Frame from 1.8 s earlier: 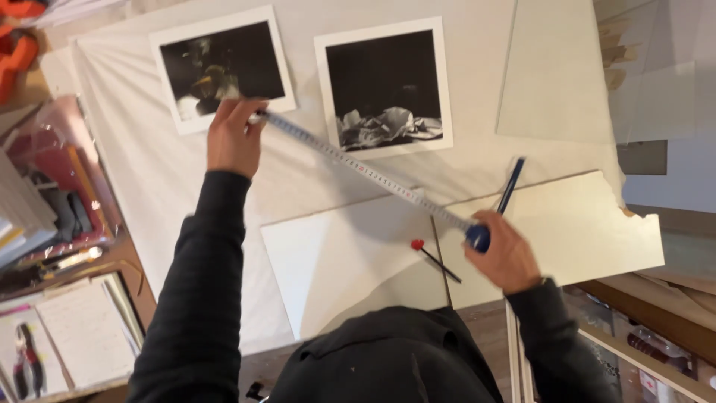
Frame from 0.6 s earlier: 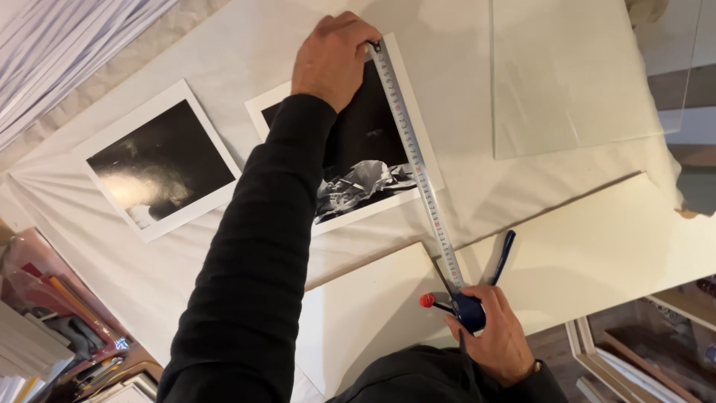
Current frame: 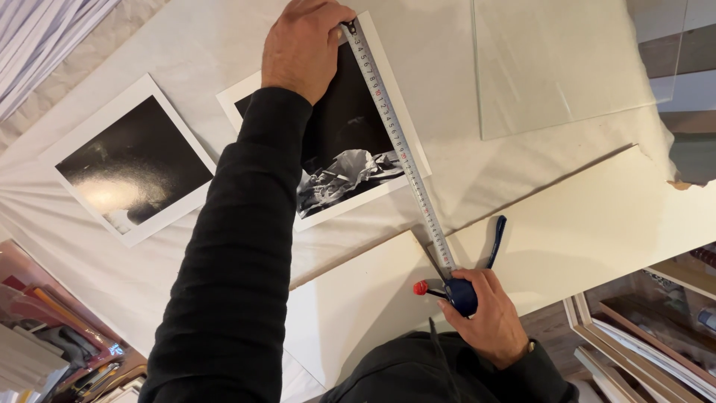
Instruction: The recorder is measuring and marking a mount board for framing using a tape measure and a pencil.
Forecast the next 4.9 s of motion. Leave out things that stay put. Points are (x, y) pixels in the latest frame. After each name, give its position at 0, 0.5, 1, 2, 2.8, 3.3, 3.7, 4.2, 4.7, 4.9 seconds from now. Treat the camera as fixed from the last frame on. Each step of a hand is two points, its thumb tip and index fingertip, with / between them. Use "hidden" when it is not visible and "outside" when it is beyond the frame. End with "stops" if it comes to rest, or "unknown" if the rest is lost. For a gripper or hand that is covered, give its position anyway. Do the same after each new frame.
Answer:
blue tape measure: (461, 296) (461, 300) (487, 338) (542, 381) (585, 311) (561, 279) (557, 259) (556, 252) stops
black pencil with red topper: (440, 293) (440, 293) (440, 293) (440, 293) (475, 310) (494, 319) stops
white rectangular mount board: (358, 308) (358, 308) (358, 308) (358, 308) (358, 308) (358, 308) (401, 306) (409, 319) (382, 328) (355, 344)
left hand: (337, 29)/(346, 18) (337, 36)/(345, 22) (253, 99)/(246, 98) (379, 365)/(377, 353) (487, 317)/(495, 295) (503, 309)/(515, 294) (531, 292)/(533, 287) (529, 305)/(525, 303) (512, 316)/(504, 314) (478, 332)/(471, 331)
right hand: (443, 303)/(458, 273) (443, 307)/(458, 277) (466, 333)/(481, 299) (521, 380)/(537, 364) (558, 309)/(565, 293) (539, 287)/(542, 272) (536, 269)/(543, 256) (533, 260)/(545, 247) (529, 261)/(544, 249) (528, 263)/(542, 252)

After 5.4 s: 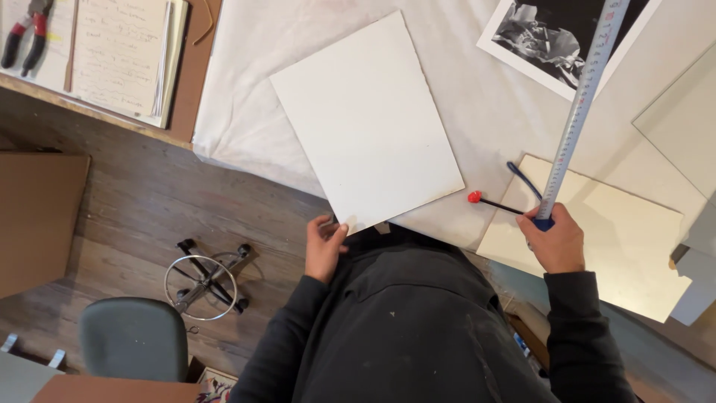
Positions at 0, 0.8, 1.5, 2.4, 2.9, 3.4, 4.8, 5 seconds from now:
blue tape measure: (543, 222) (485, 197) (463, 211) (464, 225) (472, 227) stops
black pencil with red topper: (501, 206) (501, 206) (501, 206) (501, 206) (500, 193) (506, 200) (411, 180) (413, 182)
white rectangular mount board: (367, 123) (331, 128) stops
left hand: (344, 227)/(330, 221) (255, 195)/(250, 176) (254, 143)/(259, 130) (256, 139)/(263, 127) (256, 140)/(264, 128) (256, 139)/(264, 127) (278, 150)/(290, 139) (335, 180)/(349, 173)
right hand: (519, 217)/(532, 219) (470, 202)/(477, 186) (457, 217)/(465, 200) (448, 234)/(468, 215) (496, 178)/(517, 182) (515, 189)/(528, 199) (397, 179)/(399, 175) (401, 180)/(401, 178)

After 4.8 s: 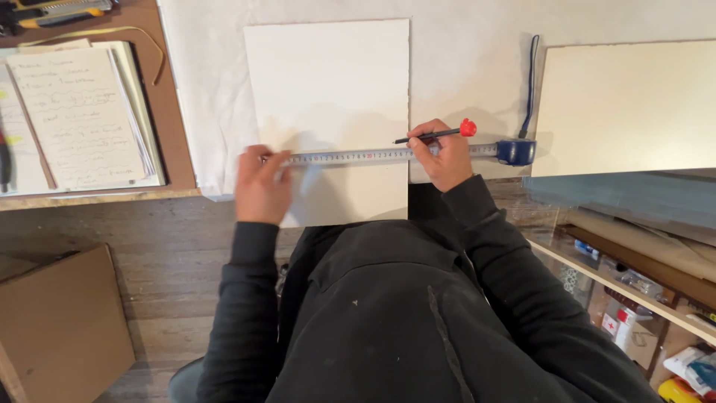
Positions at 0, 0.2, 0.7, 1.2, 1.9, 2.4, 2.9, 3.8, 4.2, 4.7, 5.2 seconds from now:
black pencil with red topper: (434, 134) (435, 137) (445, 139) (439, 142) (437, 133) (437, 137) (441, 138) (443, 140) (441, 139) (440, 137) (472, 130)
left hand: (287, 169)/(294, 152) (356, 171)/(366, 158) (377, 163)/(390, 145) (297, 155)/(293, 136) (285, 168)/(288, 151) (299, 166)/(302, 148) (381, 164)/(384, 146) stops
right hand: (414, 140)/(414, 136) (418, 139)/(417, 137) (413, 143)/(419, 139) (423, 141)/(429, 135) (420, 144)/(424, 140) (412, 145)/(420, 144) (412, 143)/(419, 143) (410, 144)/(418, 144) (411, 143)/(418, 143) (410, 142)/(416, 142) (442, 123)/(438, 116)

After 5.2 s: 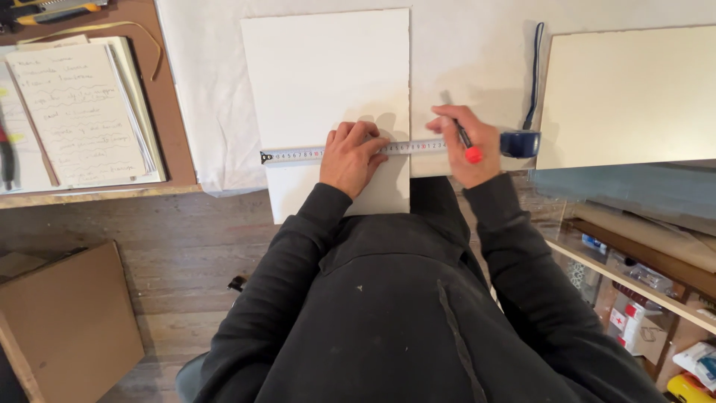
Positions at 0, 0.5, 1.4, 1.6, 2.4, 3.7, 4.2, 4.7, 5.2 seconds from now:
blue tape measure: (520, 143) (512, 141) (498, 48) (503, 41) (514, 25) stops
black pencil with red topper: (460, 129) (517, 141) (504, 34) (510, 27) (435, 50) (421, 48) stops
left hand: (383, 159)/(386, 143) (381, 156)/(383, 140) (232, 60)/(223, 41) (233, 60)/(229, 49) (233, 59)/(235, 44) stops
right hand: (441, 120)/(437, 113) (495, 158)/(508, 137) (479, 60)/(497, 44) (483, 55)/(502, 40) (423, 44)/(416, 41) (402, 42)/(405, 48) stops

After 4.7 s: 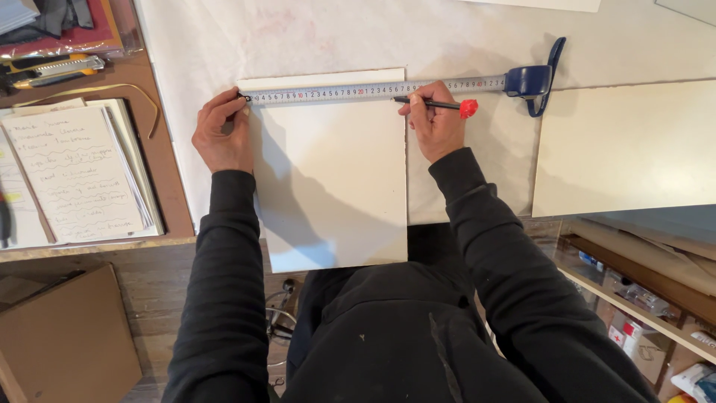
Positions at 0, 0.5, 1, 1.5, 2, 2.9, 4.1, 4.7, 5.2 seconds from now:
blue tape measure: (529, 81) (529, 82) (526, 91) (526, 91) (533, 90) (709, 40) outside outside outside
black pencil with red topper: (434, 104) (435, 103) (440, 147) (452, 193) (567, 96) outside outside outside outside
white rectangular mount board: (330, 170) (330, 170) (330, 170) (330, 170) (344, 172) (281, 160) (268, 150) stops
left hand: (243, 109)/(244, 101) (243, 111)/(244, 101) (246, 121)/(244, 109) (268, 211)/(258, 201) (292, 262)/(296, 250) (236, 248)/(237, 235) outside outside outside
right hand: (414, 96)/(416, 102) (417, 96)/(418, 102) (429, 156)/(432, 170) (440, 184)/(448, 197) (525, 113)/(566, 84) (690, 56)/outside outside outside outside

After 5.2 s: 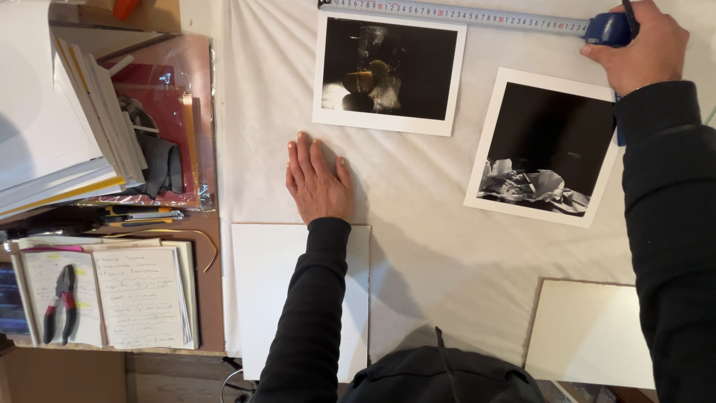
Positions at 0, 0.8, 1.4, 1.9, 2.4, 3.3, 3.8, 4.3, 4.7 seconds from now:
blue tape measure: (609, 29) (610, 27) (615, 104) (464, 269) (452, 259) (448, 263) (436, 270) (433, 275) (432, 274)
black pencil with red topper: (629, 13) (631, 15) (664, 75) (485, 255) (473, 250) (487, 294) stops
left hand: (340, 159)/(315, 140) (339, 159)/(315, 139) (340, 157)/(316, 138) (344, 152)/(319, 133) (340, 150)/(319, 126) stops
right hand: (586, 51)/(614, 25) (587, 48)/(619, 16) (583, 125)/(629, 110) (446, 268)/(471, 270) (431, 251)/(464, 262) (421, 279)/(465, 245) (420, 277)/(446, 254) (417, 281)/(440, 259) (417, 281)/(441, 259)

